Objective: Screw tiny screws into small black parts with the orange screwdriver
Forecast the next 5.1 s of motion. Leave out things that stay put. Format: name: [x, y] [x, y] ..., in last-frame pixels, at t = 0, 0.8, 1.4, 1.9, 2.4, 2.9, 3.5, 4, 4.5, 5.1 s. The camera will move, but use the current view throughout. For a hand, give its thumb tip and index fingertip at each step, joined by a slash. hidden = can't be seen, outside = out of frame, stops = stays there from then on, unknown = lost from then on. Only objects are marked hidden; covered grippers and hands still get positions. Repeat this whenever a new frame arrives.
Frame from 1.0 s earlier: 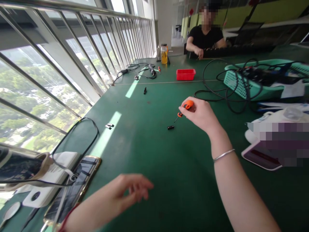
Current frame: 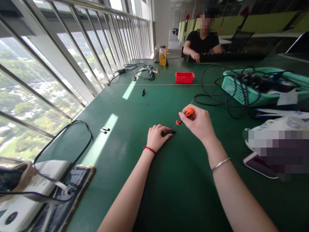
right hand: [179, 115]/[184, 118] [179, 115]/[183, 119] [181, 113]/[185, 117] [181, 114]/[184, 117] [180, 114]/[184, 118] [180, 117]/[183, 118] [177, 118]/[182, 119] [175, 120]/[178, 118] [174, 120]/[180, 121] [171, 119]/[178, 118]

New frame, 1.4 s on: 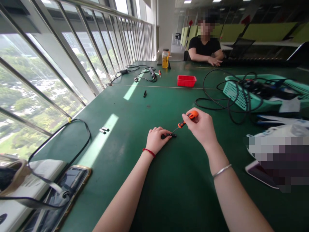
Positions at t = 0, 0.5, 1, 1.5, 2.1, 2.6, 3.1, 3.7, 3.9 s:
right hand: [183, 116]/[186, 120] [183, 116]/[186, 120] [182, 116]/[186, 121] [182, 119]/[185, 120] [179, 121]/[184, 122] [177, 122]/[180, 121] [176, 122]/[182, 124] [172, 121]/[180, 120] [176, 121]/[182, 122]

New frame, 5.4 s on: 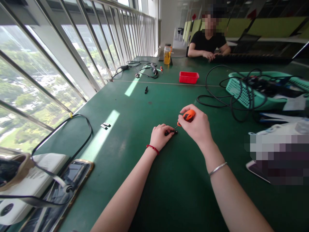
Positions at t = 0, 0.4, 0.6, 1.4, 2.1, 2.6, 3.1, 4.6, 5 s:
right hand: [179, 117]/[183, 116] [178, 115]/[183, 118] [177, 118]/[182, 114] [179, 116]/[181, 114] [175, 117]/[181, 113] [175, 118]/[179, 110] [172, 118]/[179, 113] [174, 116]/[180, 112] [179, 120]/[182, 115]

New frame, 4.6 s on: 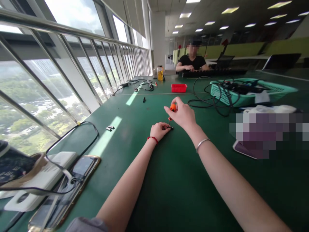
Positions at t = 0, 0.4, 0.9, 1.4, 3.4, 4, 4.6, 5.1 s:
orange and black screwdriver: [171, 113] [174, 113] [172, 120] [188, 118] [182, 134] [185, 119] stops
right hand: [166, 109]/[171, 107] [171, 111]/[173, 108] [169, 114]/[172, 114] [186, 109]/[190, 113] [179, 129]/[184, 135] [186, 108]/[188, 115] [187, 108]/[190, 115] [185, 110]/[188, 113]

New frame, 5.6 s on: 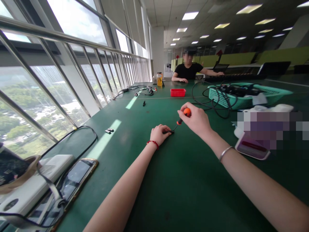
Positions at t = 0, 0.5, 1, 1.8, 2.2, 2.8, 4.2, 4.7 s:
right hand: [180, 113]/[182, 114] [178, 116]/[181, 110] [176, 116]/[180, 110] [176, 118]/[179, 109] [175, 118]/[177, 116] [176, 119]/[178, 111] [175, 118]/[180, 109] [178, 115]/[180, 119]

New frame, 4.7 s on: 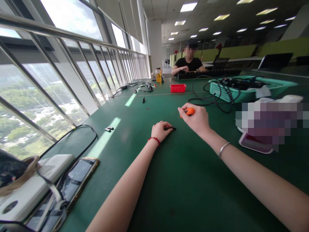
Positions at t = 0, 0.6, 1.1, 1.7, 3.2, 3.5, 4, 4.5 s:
orange and black screwdriver: [186, 113] [178, 125] [177, 125] [177, 125] [178, 123] stops
right hand: [179, 111]/[181, 115] [176, 129]/[174, 127] [176, 129]/[174, 127] [176, 130]/[174, 128] [176, 128]/[174, 127] stops

